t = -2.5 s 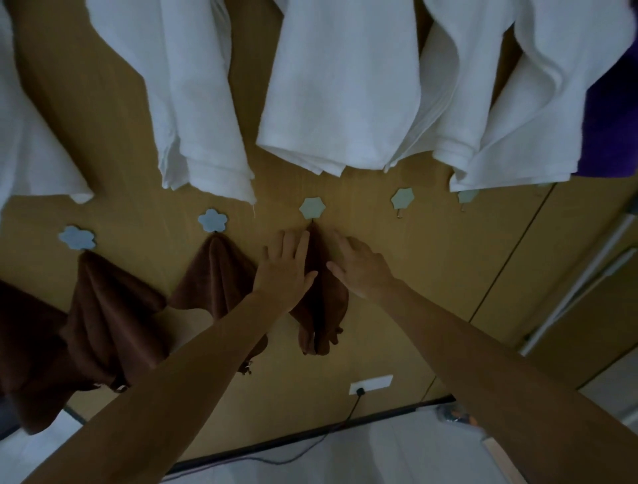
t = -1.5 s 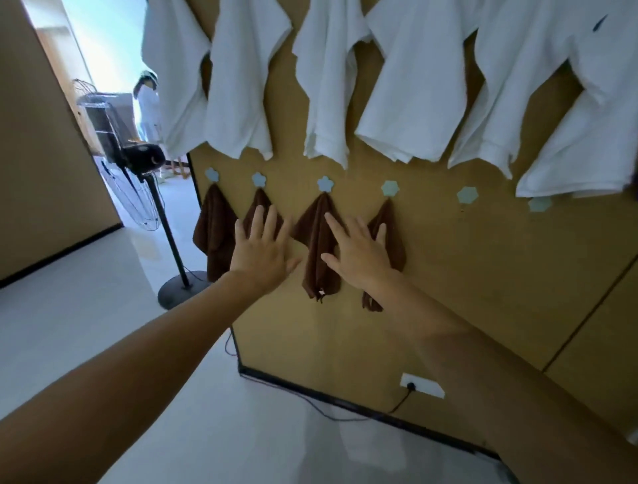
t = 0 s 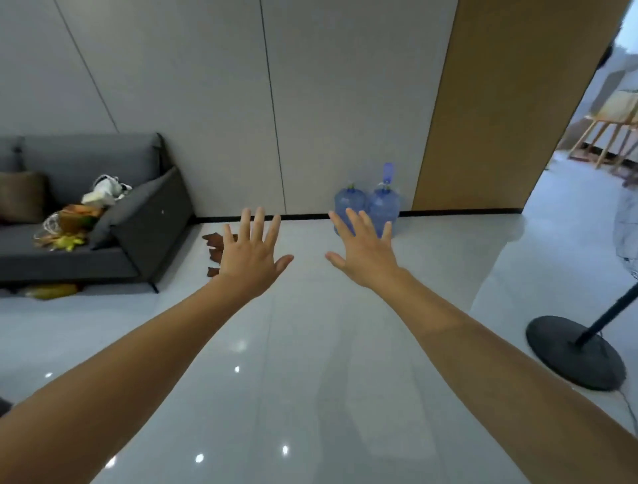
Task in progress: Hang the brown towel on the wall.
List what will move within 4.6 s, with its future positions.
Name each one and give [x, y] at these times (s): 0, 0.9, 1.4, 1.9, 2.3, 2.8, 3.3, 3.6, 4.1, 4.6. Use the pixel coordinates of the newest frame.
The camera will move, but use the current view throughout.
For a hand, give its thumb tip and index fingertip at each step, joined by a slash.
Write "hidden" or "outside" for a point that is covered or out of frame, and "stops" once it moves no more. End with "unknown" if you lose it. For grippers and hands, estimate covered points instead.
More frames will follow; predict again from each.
left hand: [291, 251]/[274, 212] [245, 153]/[230, 132] [219, 151]/[206, 136] [198, 151]/[184, 142] [190, 156]/[179, 151] [169, 176]/[160, 171] [192, 227]/[184, 221] [209, 247]/[202, 241] [221, 279]/[216, 275] [224, 282]/[222, 279]
right hand: [327, 249]/[333, 209] [254, 159]/[252, 135] [230, 153]/[228, 133] [218, 157]/[216, 145] [213, 166]/[211, 154] [198, 190]/[200, 180] [211, 241]/[212, 231] [218, 260]/[219, 251] [227, 274]/[230, 266] [229, 273]/[230, 265]

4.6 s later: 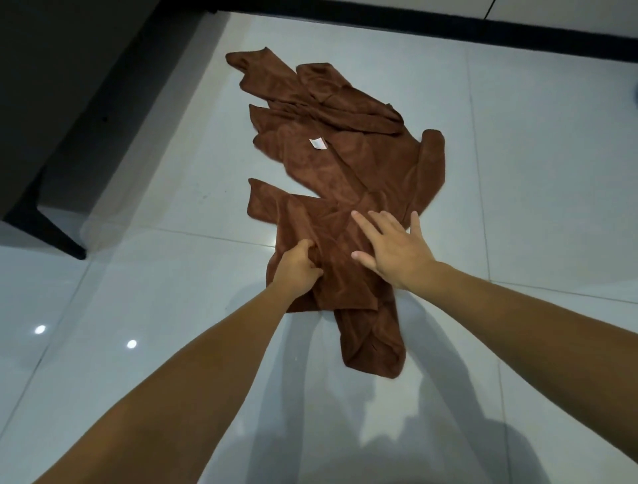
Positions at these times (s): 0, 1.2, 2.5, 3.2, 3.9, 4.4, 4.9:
brown towel: [334, 264] [361, 208] [373, 200] [341, 201] [347, 113] [354, 94] [345, 160]
left hand: [322, 268]/[313, 246] [358, 105]/[358, 107] [379, 113]/[399, 106] [371, 139]/[414, 139] outside outside [275, 20]/outside
right hand: [352, 249]/[355, 208] [414, 98]/[393, 108] [441, 81]/[423, 46] [440, 88]/[418, 44] [411, 139]/[409, 129] [380, 140]/[377, 134] [457, 97]/[451, 69]

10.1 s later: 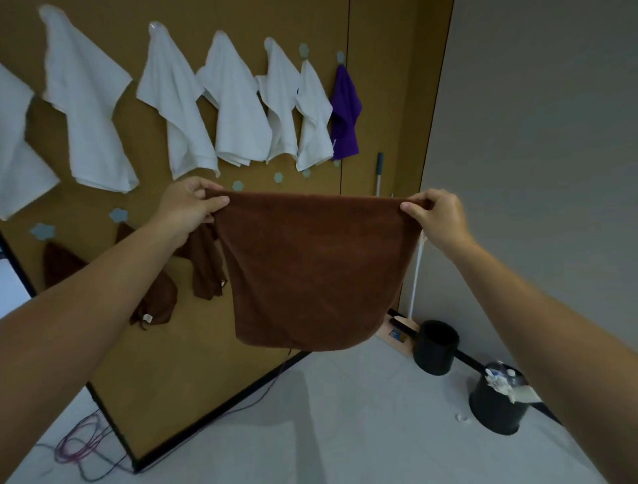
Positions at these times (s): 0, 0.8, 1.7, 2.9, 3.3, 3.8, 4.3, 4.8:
brown towel: [314, 267] [311, 210] [336, 192] [294, 193] [295, 200] [299, 191] [300, 190] [298, 195]
left hand: [227, 197]/[223, 189] [266, 183]/[262, 183] [282, 189]/[296, 188] [262, 195]/[269, 184] [269, 203]/[275, 194] [277, 192]/[279, 191] [271, 198]/[274, 188] [277, 193]/[275, 190]
right hand: [402, 203]/[405, 202] [360, 179]/[360, 179] [333, 179]/[327, 181] [294, 186]/[284, 183] [292, 197]/[282, 194] [289, 187]/[286, 185] [287, 177]/[285, 184] [288, 189]/[282, 186]

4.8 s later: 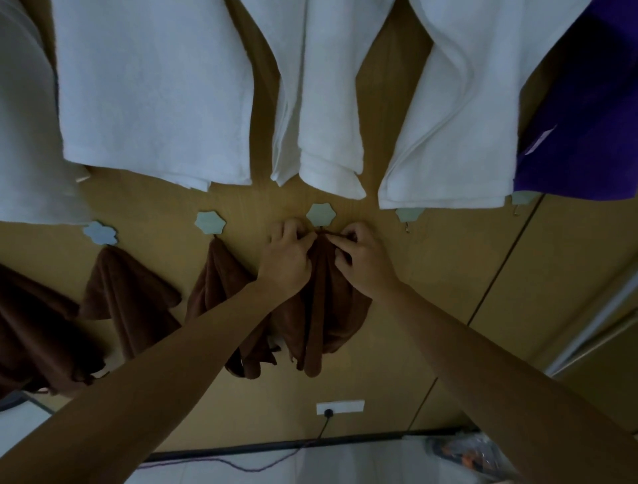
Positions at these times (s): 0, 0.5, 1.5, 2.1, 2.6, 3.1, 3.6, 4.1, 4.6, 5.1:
left hand: [303, 253]/[309, 239] [320, 265]/[324, 242] outside unknown
right hand: [338, 248]/[329, 233] [333, 259]/[325, 234] outside unknown

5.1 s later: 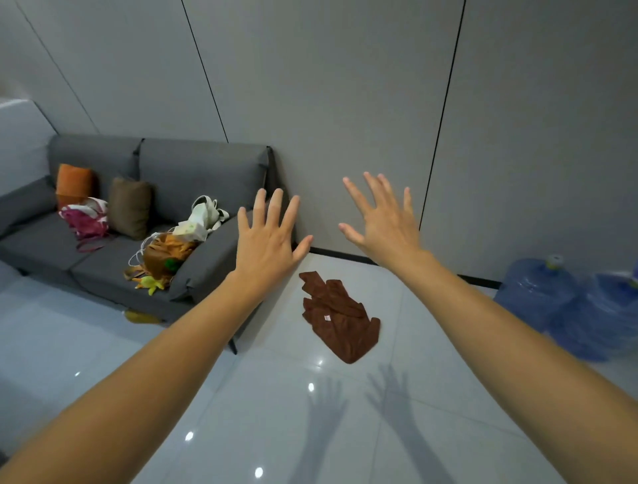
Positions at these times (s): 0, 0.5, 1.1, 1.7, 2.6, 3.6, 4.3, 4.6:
brown towel: [344, 331] [344, 331] [344, 331] [344, 331] [345, 337] [345, 328] [347, 299] [351, 277]
left hand: [311, 236]/[291, 202] [321, 214]/[311, 192] [324, 215]/[313, 203] [331, 286]/[323, 277] [337, 344]/[342, 337] [333, 314]/[334, 316] [333, 285]/[339, 293] [339, 248]/[346, 254]
right hand: [341, 220]/[349, 174] [338, 210]/[342, 186] [333, 214]/[332, 196] [339, 282]/[337, 271] [342, 316]/[341, 305] [340, 324]/[340, 313] [340, 280]/[338, 281] [341, 247]/[339, 247]

